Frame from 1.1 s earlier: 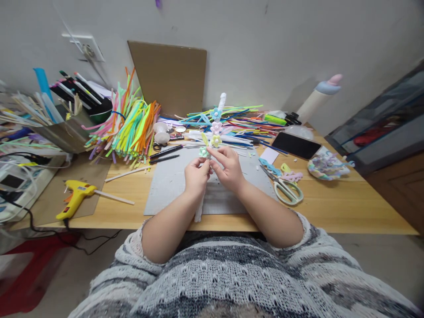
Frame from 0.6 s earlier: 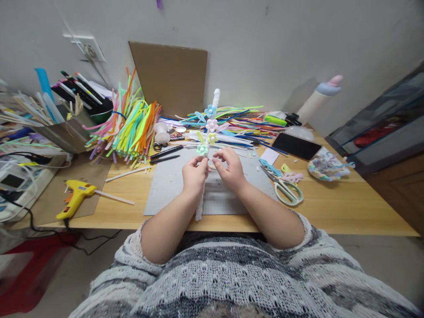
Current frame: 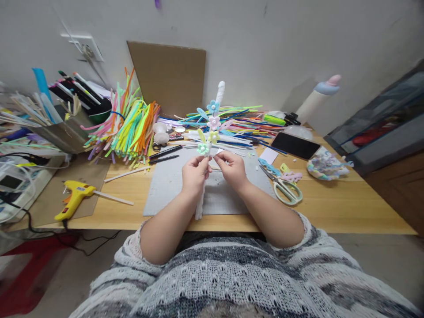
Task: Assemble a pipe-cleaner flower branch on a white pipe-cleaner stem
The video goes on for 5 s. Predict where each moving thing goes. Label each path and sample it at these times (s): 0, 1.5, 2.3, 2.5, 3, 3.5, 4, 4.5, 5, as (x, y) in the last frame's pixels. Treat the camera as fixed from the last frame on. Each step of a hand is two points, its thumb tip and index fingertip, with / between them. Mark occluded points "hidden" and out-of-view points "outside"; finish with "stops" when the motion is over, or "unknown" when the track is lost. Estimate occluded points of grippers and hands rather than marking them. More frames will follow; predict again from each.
pipe-cleaner flower branch with white stem: (209, 143) (208, 133) (220, 163) (234, 181) (235, 149) (215, 139) (196, 141) (185, 145) (180, 144)
left hand: (210, 157)/(210, 159) (211, 150)/(210, 151) (210, 167)/(212, 171) (217, 181)/(221, 183) (223, 168)/(220, 174) (219, 155)/(217, 159) (199, 153)/(198, 154) (189, 157)/(188, 160) (185, 155)/(184, 159)
right hand: (215, 158)/(214, 163) (218, 154)/(216, 155) (225, 162)/(220, 172) (220, 172)/(225, 174) (227, 163)/(221, 166) (224, 158)/(218, 157) (236, 148)/(230, 146) (218, 143)/(216, 145) (200, 140)/(200, 142)

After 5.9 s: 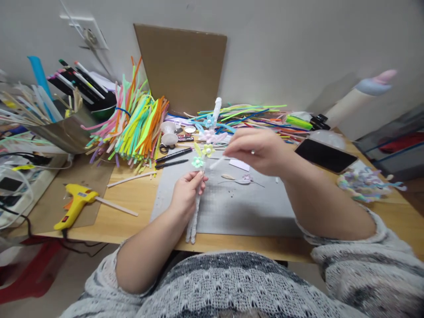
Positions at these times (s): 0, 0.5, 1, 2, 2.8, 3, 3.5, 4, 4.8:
pipe-cleaner flower branch with white stem: (203, 157) (208, 161) (211, 161) (239, 178) (256, 187) (239, 164) (244, 167) (271, 239) (245, 168)
single white pipe cleaner: (229, 155) (249, 168) (257, 170) (308, 208) (254, 194) (243, 200) (296, 206) (244, 201) (250, 203)
left hand: (206, 172)/(203, 176) (208, 175)/(207, 178) (211, 177)/(210, 180) (218, 187)/(217, 188) (231, 202)/(229, 203) (227, 182)/(224, 185) (223, 181)/(225, 179) (239, 223)/(243, 227) (227, 182)/(223, 183)
right hand: (229, 155)/(223, 159) (216, 174)/(214, 176) (213, 175)/(214, 176) (244, 218)/(246, 218) (241, 190)/(233, 187) (243, 199)/(232, 195) (254, 206)/(249, 204) (254, 195)/(249, 198) (248, 209)/(243, 207)

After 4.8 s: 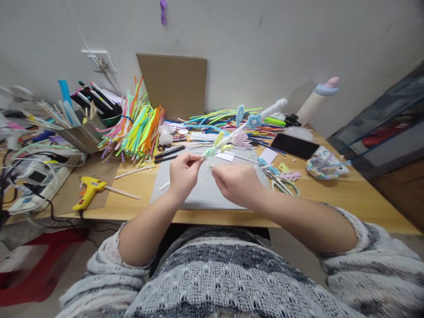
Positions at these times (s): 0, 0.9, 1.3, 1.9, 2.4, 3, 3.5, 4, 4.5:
pipe-cleaner flower branch with white stem: (216, 148) (207, 151) (205, 145) (207, 152) (207, 154) (208, 153) (209, 152) (210, 154) (229, 193)
single white pipe cleaner: (222, 174) (216, 167) (236, 179) (230, 187) (227, 190) (227, 192) (232, 188) (208, 177) (211, 170)
left hand: (204, 159)/(202, 161) (201, 165)/(199, 168) (208, 163)/(204, 162) (210, 167)/(205, 166) (207, 168)/(212, 168) (209, 169)/(211, 172) (206, 168)/(207, 172) (196, 168)/(198, 169) (204, 190)/(208, 186)
right hand: (218, 175)/(217, 178) (211, 169)/(207, 169) (211, 164)/(206, 164) (209, 164)/(208, 167) (207, 164)/(207, 168) (207, 166)/(207, 170) (208, 168)/(207, 171) (214, 180)/(212, 184) (213, 161)/(211, 165)

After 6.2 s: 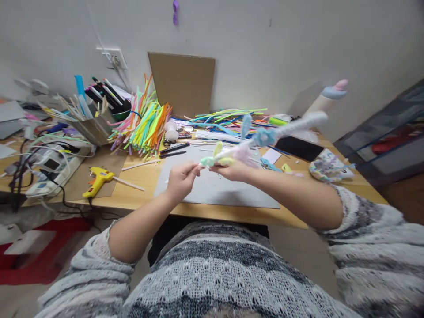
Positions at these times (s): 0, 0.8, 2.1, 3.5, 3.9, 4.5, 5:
pipe-cleaner flower branch with white stem: (219, 158) (214, 164) (214, 142) (213, 145) (210, 143) stops
single white pipe cleaner: (215, 170) hidden (220, 166) (222, 173) (221, 169) (225, 171) (226, 171)
small pale pipe-cleaner leaf: hidden hidden hidden (217, 164) (231, 149) (231, 146) (256, 143)
left hand: (200, 167)/(203, 171) (200, 169)/(204, 170) (214, 155)/(212, 160) (211, 158)/(208, 162) stops
right hand: (212, 169)/(215, 174) (214, 170)/(210, 173) (219, 163)/(218, 167) (219, 163)/(220, 160) (230, 148)/(229, 151) (228, 148)/(229, 150) (258, 139)/(259, 142)

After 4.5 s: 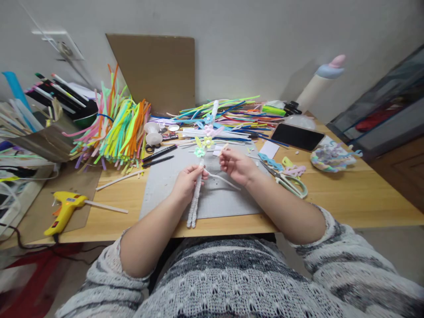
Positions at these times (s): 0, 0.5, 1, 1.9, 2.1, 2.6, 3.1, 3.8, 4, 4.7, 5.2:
pipe-cleaner flower branch with white stem: (203, 149) (200, 148) (208, 152) (208, 153) (209, 153) (210, 153) (211, 154) (204, 157) stops
small pale pipe-cleaner leaf: (225, 148) (254, 140) (215, 158) (216, 159) (216, 158) (216, 157) (217, 158) (214, 162) stops
left hand: (205, 167)/(205, 169) (203, 167)/(203, 168) (210, 171)/(209, 173) (211, 172)/(210, 173) (212, 172)/(210, 174) (213, 173)/(211, 174) (214, 173)/(212, 174) (213, 176)/(207, 176) stops
right hand: (222, 152)/(223, 154) (255, 136)/(257, 139) (211, 163)/(214, 164) (211, 165)/(215, 165) (212, 165)/(216, 165) (212, 165)/(215, 165) (212, 165)/(215, 167) (209, 169)/(212, 170) stops

